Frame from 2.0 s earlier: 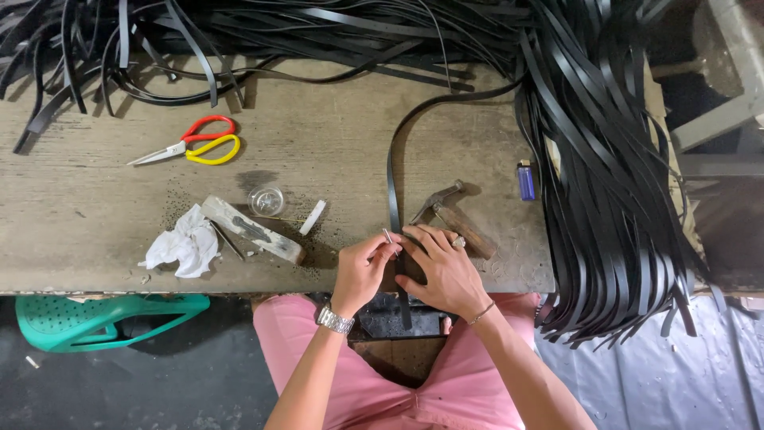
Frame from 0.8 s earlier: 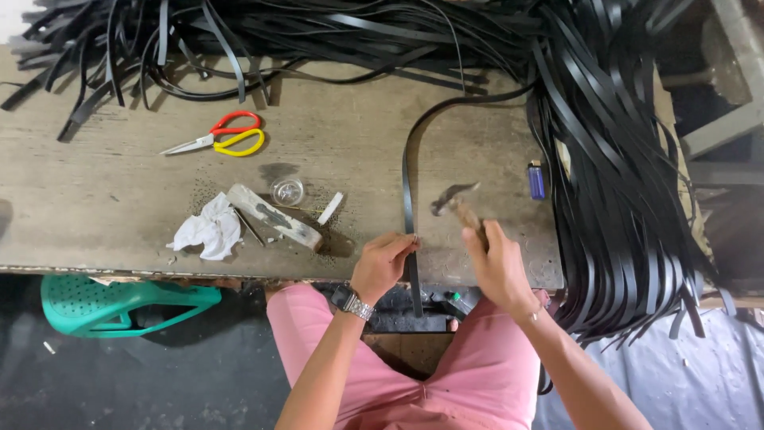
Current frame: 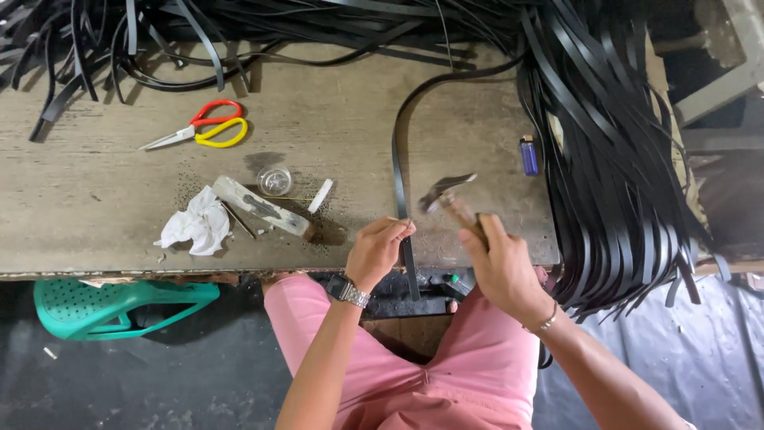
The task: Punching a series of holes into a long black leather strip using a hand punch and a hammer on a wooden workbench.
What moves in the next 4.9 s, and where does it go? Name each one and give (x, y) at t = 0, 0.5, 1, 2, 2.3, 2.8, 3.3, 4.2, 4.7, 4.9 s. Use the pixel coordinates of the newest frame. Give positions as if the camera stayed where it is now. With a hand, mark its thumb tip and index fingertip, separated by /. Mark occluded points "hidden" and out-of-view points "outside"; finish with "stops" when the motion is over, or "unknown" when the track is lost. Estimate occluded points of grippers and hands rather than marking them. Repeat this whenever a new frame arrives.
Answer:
wooden-handled hammer: (463, 214) (480, 195) (480, 195) (480, 195) (478, 197) (439, 215) (457, 205) (472, 190) stops
thin metal hole punch: (409, 225) (408, 220) (390, 201) (402, 211) (404, 212) (407, 214) (406, 215) (377, 201) (390, 205) (391, 205)
left hand: (409, 227)/(408, 234) (407, 224)/(413, 228) (392, 204)/(400, 206) (398, 216)/(408, 219) (396, 216)/(407, 219) (405, 217)/(408, 219) (403, 218)/(409, 220) (378, 201)/(386, 206) (393, 208)/(400, 212) (395, 209)/(400, 212)
right hand: (464, 233)/(475, 237) (410, 242)/(408, 210) (405, 251)/(413, 225) (417, 233)/(422, 210) (473, 209)/(492, 200) (443, 233)/(461, 234) (455, 221)/(469, 228) (399, 255)/(405, 220) stops

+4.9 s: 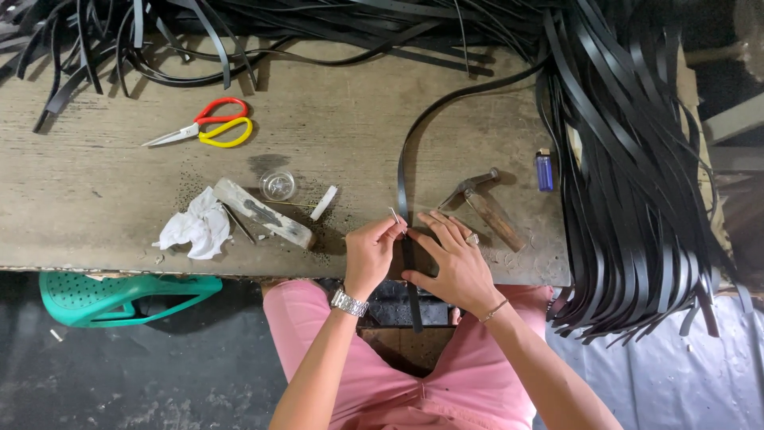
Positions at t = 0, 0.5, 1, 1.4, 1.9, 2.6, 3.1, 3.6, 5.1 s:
wooden-handled hammer: (483, 208) (483, 208) (459, 232) (459, 232) (484, 207) stops
thin metal hole punch: (396, 219) (405, 224) (412, 227) (413, 227) (411, 224) (393, 215) (396, 215) (406, 224) (412, 222)
right hand: (403, 275)/(410, 232) (458, 230)/(472, 204) (453, 251)/(466, 255) (455, 251)/(472, 260) (484, 224)/(497, 200) (400, 266)/(411, 228) (402, 267)/(412, 228) (463, 229)/(479, 207) (471, 230)/(483, 205)

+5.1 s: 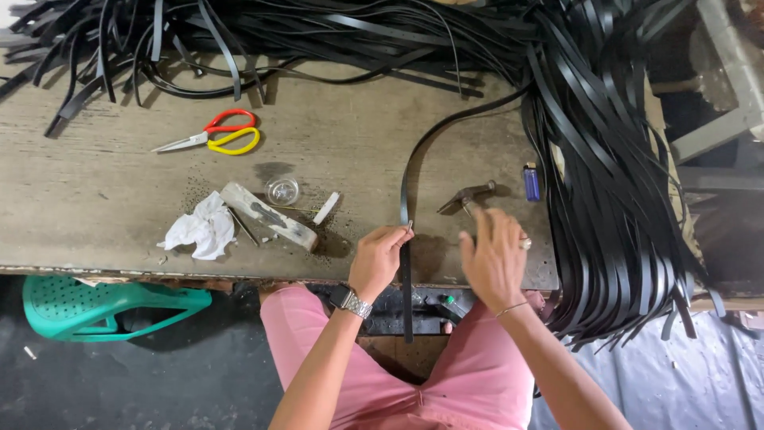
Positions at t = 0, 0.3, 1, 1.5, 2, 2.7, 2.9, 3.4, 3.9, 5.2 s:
wooden-handled hammer: (475, 210) (475, 210) (475, 210) (475, 210) (475, 210) (434, 226) (461, 220) (483, 210) stops
thin metal hole punch: (411, 227) (410, 228) (390, 218) (394, 220) (401, 227) (406, 232) (406, 228) (405, 227) (402, 226) (405, 232)
long black leather strip: (412, 154) (413, 155) (421, 160) (420, 162) (418, 161) (418, 161) (418, 161) (418, 161) (418, 159) (437, 159)
left hand: (406, 235)/(411, 237) (405, 233)/(412, 236) (393, 223)/(399, 228) (396, 225)/(403, 231) (401, 232)/(407, 237) (396, 234)/(405, 237) (401, 234)/(406, 236) (399, 235)/(406, 234) (404, 233)/(406, 237) (406, 242)/(408, 246)
right hand: (466, 236)/(476, 212) (408, 262)/(414, 232) (406, 272)/(413, 243) (408, 272)/(414, 244) (435, 244)/(440, 222) (439, 248)/(451, 236) (459, 241)/(464, 224) (486, 222)/(488, 202) (400, 265)/(409, 238) (411, 221)/(418, 217)

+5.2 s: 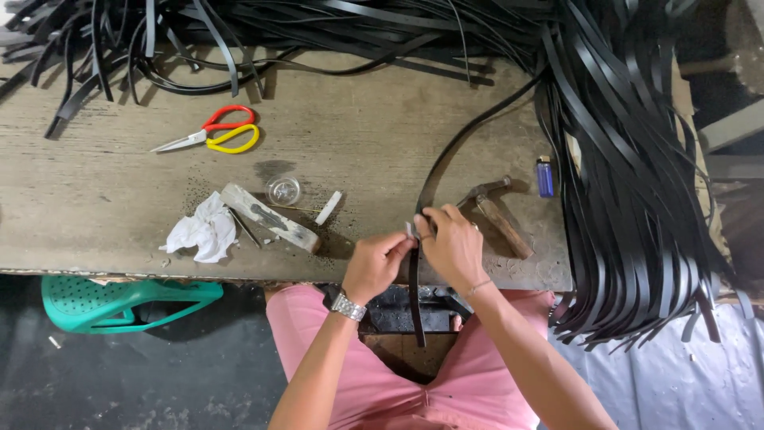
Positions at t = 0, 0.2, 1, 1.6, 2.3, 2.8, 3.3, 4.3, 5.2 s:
wooden-handled hammer: (494, 213) (494, 213) (494, 213) (494, 213) (488, 212) (474, 237) (490, 217) (497, 211) (492, 209)
long black leather strip: (443, 153) (445, 152) (420, 145) (419, 149) (419, 148) (419, 148) (419, 148) (431, 150) (429, 152)
left hand: (411, 242)/(413, 246) (415, 244)/(414, 248) (404, 233)/(410, 238) (413, 232)/(414, 235) (414, 238)/(417, 243) (413, 238)/(415, 243) (414, 240)/(416, 241) (404, 228)/(411, 231) (410, 235)/(415, 237)
right hand: (416, 219)/(424, 214) (412, 204)/(420, 206) (410, 273)/(414, 232) (411, 272)/(414, 232) (484, 229)/(499, 213) (471, 264)/(485, 271) (485, 234)/(503, 222) (407, 273)/(411, 231) (492, 227)/(505, 213)

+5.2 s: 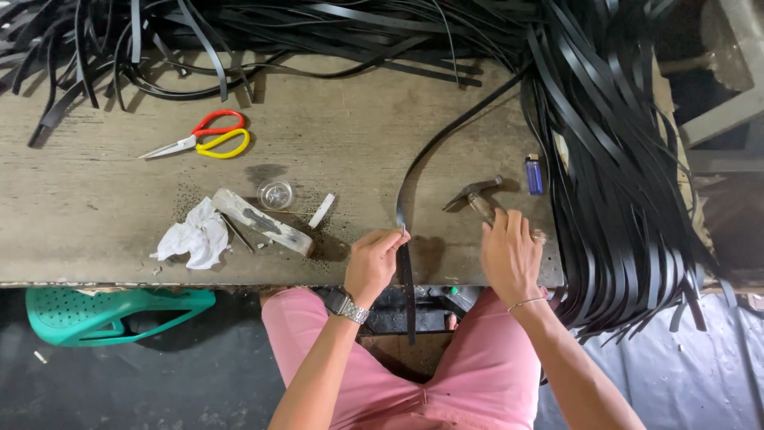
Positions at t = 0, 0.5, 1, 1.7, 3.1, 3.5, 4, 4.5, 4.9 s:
wooden-handled hammer: (483, 209) (435, 228) (460, 219) (483, 212) (483, 212) (466, 223) (443, 226) (480, 209) (483, 209)
thin metal hole punch: (403, 229) (407, 234) (404, 230) (386, 214) (402, 225) (407, 228) (409, 231) (408, 227) (396, 223)
long black leather strip: (423, 152) (423, 152) (423, 152) (424, 152) (436, 153) stops
left hand: (403, 236)/(408, 238) (404, 236)/(408, 238) (405, 236)/(407, 238) (393, 223)/(400, 232) (397, 234)/(407, 236) stops
right hand: (484, 227)/(497, 213) (438, 252)/(452, 241) (455, 245)/(470, 246) (403, 259)/(406, 231) (477, 226)/(496, 203) (462, 245)/(475, 241) (444, 252)/(460, 245) (484, 224)/(488, 202) (398, 257)/(409, 230)

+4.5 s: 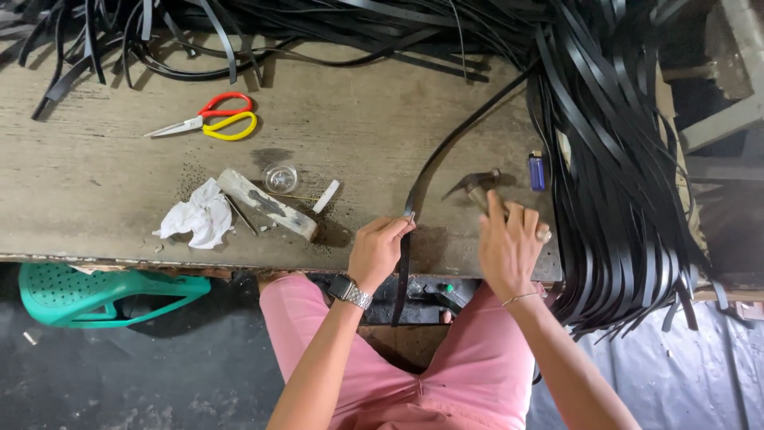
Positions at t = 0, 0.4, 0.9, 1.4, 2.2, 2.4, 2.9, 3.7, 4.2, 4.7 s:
thin metal hole punch: (412, 217) (401, 213) (396, 212) (396, 210) (383, 208) (394, 211) (397, 213) (400, 215) (404, 219) (410, 221)
long black leather strip: (443, 143) (445, 141) (447, 141) (445, 136) (425, 141) stops
left hand: (407, 224)/(413, 227) (403, 221)/(409, 226) (401, 223)/(402, 225) (401, 222)/(401, 225) (386, 213)/(393, 215) (397, 219)/(404, 221) (400, 220)/(406, 222) (404, 223)/(408, 227) (407, 226)/(409, 232) (406, 230)/(410, 233)
right hand: (487, 217)/(492, 196) (401, 247)/(412, 221) (401, 252)/(411, 218) (403, 190)/(412, 189) (404, 262)/(408, 226) (406, 253)/(410, 227) (405, 264)/(410, 228) (408, 254)/(410, 229) (409, 253)/(411, 229) (489, 218)/(503, 209)

